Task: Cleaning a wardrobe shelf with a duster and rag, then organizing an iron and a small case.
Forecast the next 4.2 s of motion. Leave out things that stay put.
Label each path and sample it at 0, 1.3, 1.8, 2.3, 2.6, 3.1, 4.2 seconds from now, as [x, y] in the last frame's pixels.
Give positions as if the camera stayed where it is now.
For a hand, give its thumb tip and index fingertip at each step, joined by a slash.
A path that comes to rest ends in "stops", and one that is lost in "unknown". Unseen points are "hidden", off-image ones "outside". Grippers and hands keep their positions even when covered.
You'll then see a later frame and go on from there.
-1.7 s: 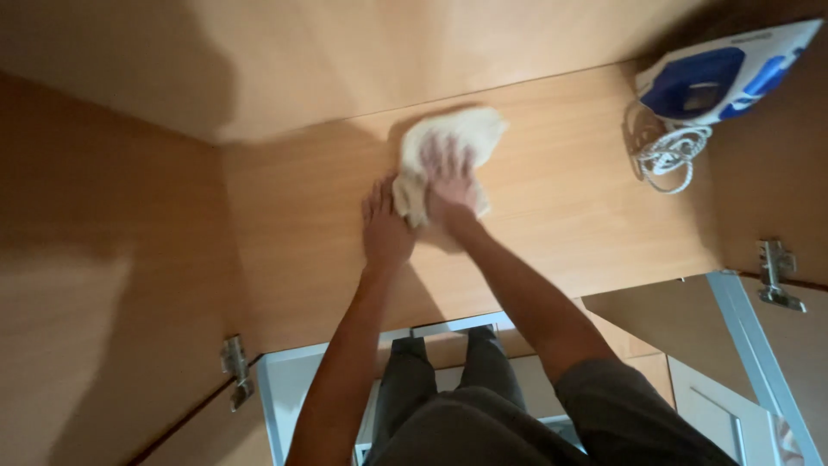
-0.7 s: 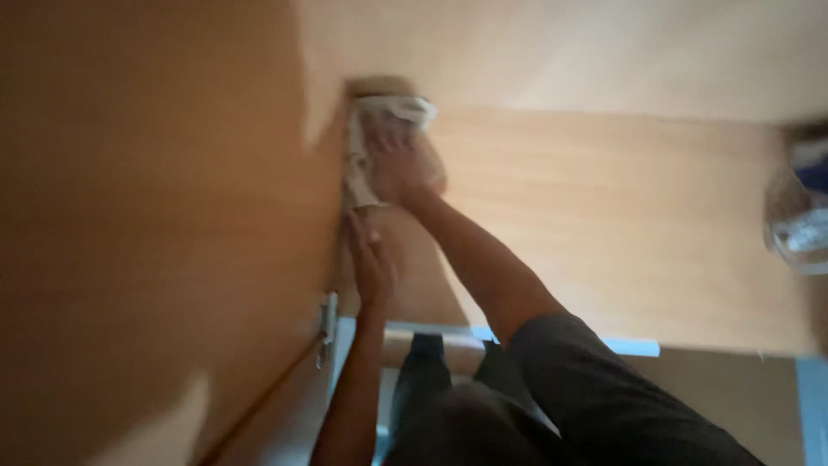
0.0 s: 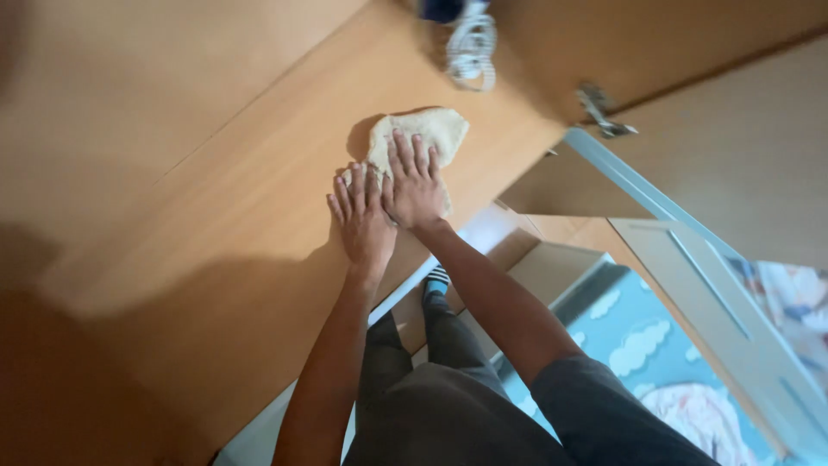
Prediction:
beige cleaning rag: [411, 153] [443, 137] [235, 197] [214, 283] [273, 267] [336, 173] [351, 134]
left hand: [386, 200]/[372, 168] [408, 190]/[404, 150] [233, 257]/[201, 228] [200, 340]/[188, 330] [272, 280]/[257, 256] [362, 170]/[343, 135] [376, 139]/[359, 101]
right hand: [386, 182]/[392, 142] [419, 159]/[427, 119] [228, 236]/[214, 195] [222, 336]/[198, 309] [302, 304]/[287, 299] [411, 232]/[408, 203] [386, 158]/[390, 121]

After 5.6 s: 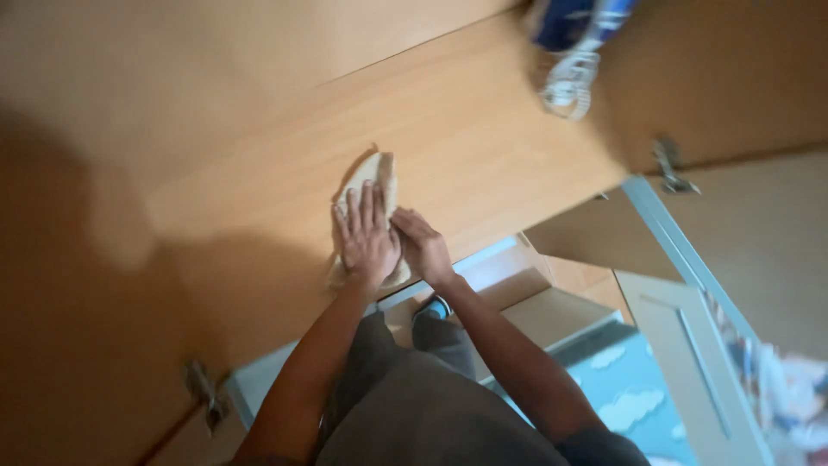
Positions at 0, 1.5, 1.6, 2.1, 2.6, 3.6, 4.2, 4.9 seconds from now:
left hand: [393, 229]/[373, 188] [721, 436]/[731, 421] [732, 453]/[741, 441] outside outside outside outside outside
right hand: [396, 236]/[393, 216] outside outside outside outside outside outside outside

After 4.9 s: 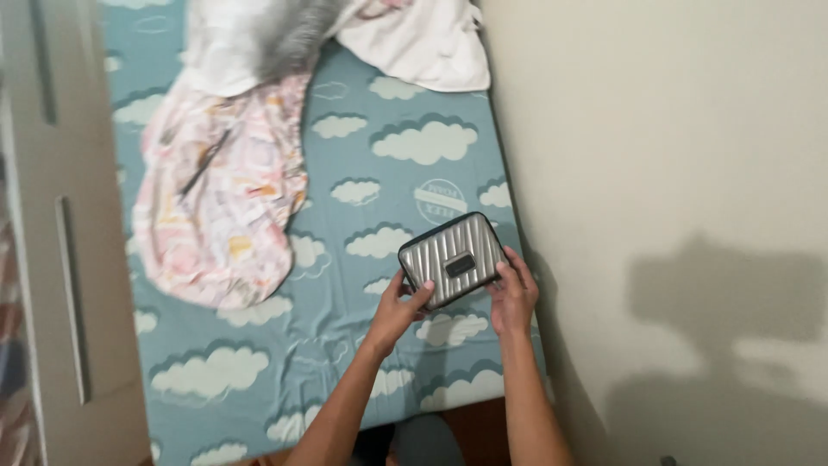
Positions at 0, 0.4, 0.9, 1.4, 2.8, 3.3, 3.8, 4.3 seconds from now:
small grey ribbed zip case: [453, 260] [313, 387] outside outside outside outside outside outside
left hand: [427, 283]/[409, 263] [283, 435]/[275, 400] outside outside outside outside outside outside
right hand: [501, 264]/[506, 248] [377, 361]/[371, 332] outside outside outside outside outside outside

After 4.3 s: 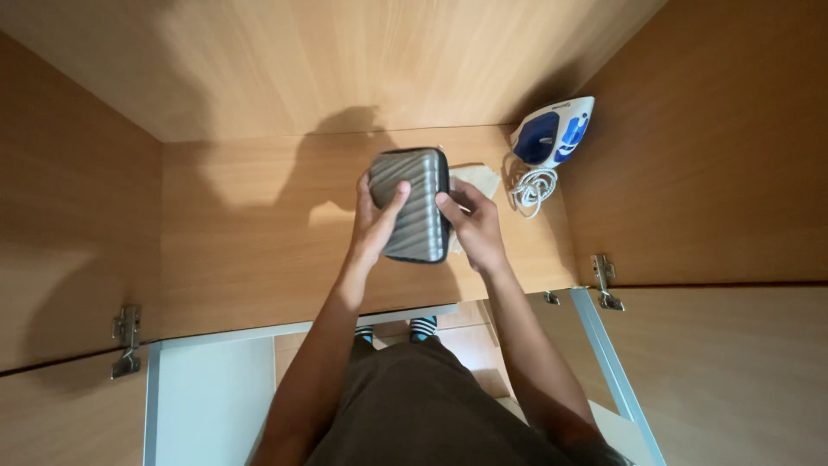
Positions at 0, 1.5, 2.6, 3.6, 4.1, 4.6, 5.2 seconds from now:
beige cleaning rag: [474, 184] [474, 184] [446, 198] [383, 215] [387, 173] [400, 219] [435, 171]
small grey ribbed zip case: [410, 205] [414, 247] [342, 197] [371, 168] [370, 172] [360, 193] [391, 206]
left hand: [407, 186]/[380, 163] [406, 259]/[401, 184] [321, 206]/[313, 191] [329, 187]/[321, 174] [342, 190]/[326, 176] [314, 188]/[312, 176] [358, 201]/[364, 185]
right hand: [439, 197]/[440, 179] [425, 196]/[419, 194] [412, 234]/[422, 191] [369, 208]/[371, 195] [387, 179]/[376, 169] [414, 218]/[415, 216] [429, 152]/[423, 136]

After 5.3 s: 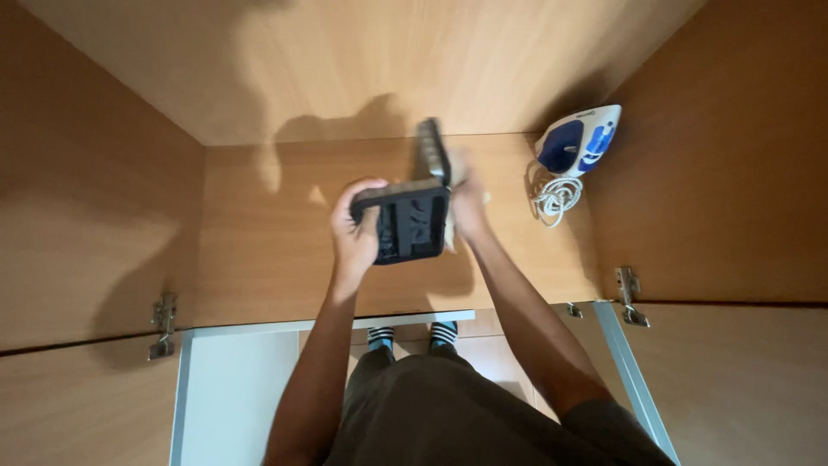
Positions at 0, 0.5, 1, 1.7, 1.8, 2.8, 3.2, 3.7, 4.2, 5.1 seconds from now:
beige cleaning rag: [455, 188] [485, 172] [521, 153] [408, 187] [417, 191] [502, 138] [511, 134] [496, 147] [419, 152] [467, 231]
small grey ribbed zip case: [411, 207] [444, 190] [460, 203] [416, 154] [415, 160] [445, 184] [444, 204] [442, 179] [483, 175] [439, 285]
left hand: [378, 197]/[380, 186] [417, 242]/[440, 224] [407, 222]/[387, 176] [377, 181]/[378, 168] [379, 186]/[377, 172] [433, 225]/[423, 219] [442, 277]/[454, 231] [445, 253]/[448, 222] [459, 246]/[458, 213] [441, 263]/[423, 232]
right hand: [437, 176]/[437, 157] [509, 164]/[465, 153] [491, 186]/[497, 150] [394, 211]/[395, 179] [415, 206]/[408, 177] [505, 130]/[497, 124] [510, 127]/[512, 119] [485, 165]/[501, 138] [550, 141]/[510, 131] [477, 236]/[483, 228]

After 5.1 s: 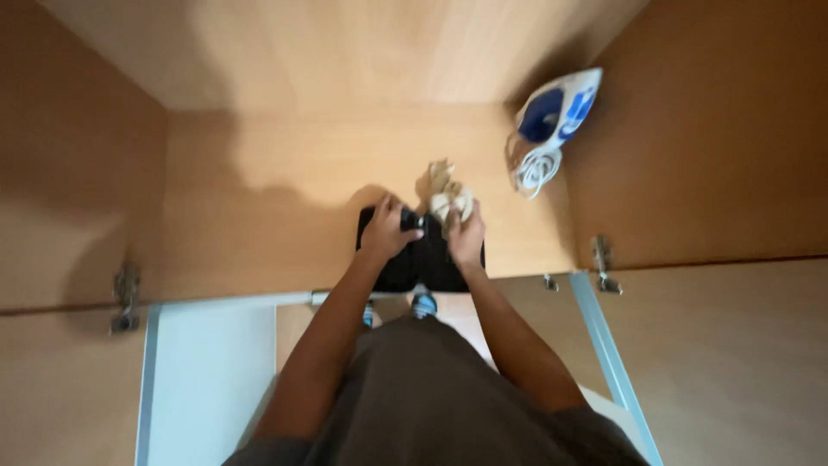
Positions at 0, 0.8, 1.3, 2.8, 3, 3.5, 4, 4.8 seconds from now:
beige cleaning rag: [448, 197] [451, 161] [431, 153] [489, 88] [463, 104] [453, 93] [421, 106] [411, 128]
small grey ribbed zip case: [419, 252] [396, 170] [412, 148] [429, 138] [424, 176] [416, 162] [394, 164] [386, 183]
left hand: [421, 231]/[403, 199] [419, 154]/[404, 113] [415, 160]/[406, 130] [435, 187]/[434, 162] [428, 196]/[428, 149] [390, 121]/[371, 96] [409, 159]/[392, 136] [348, 151]/[384, 142]
right hand: [458, 202]/[464, 194] [448, 142]/[441, 131] [411, 167]/[415, 146] [494, 101]/[494, 83] [473, 122]/[477, 99] [456, 124]/[428, 118] [419, 130]/[414, 123] [425, 146]/[427, 126]

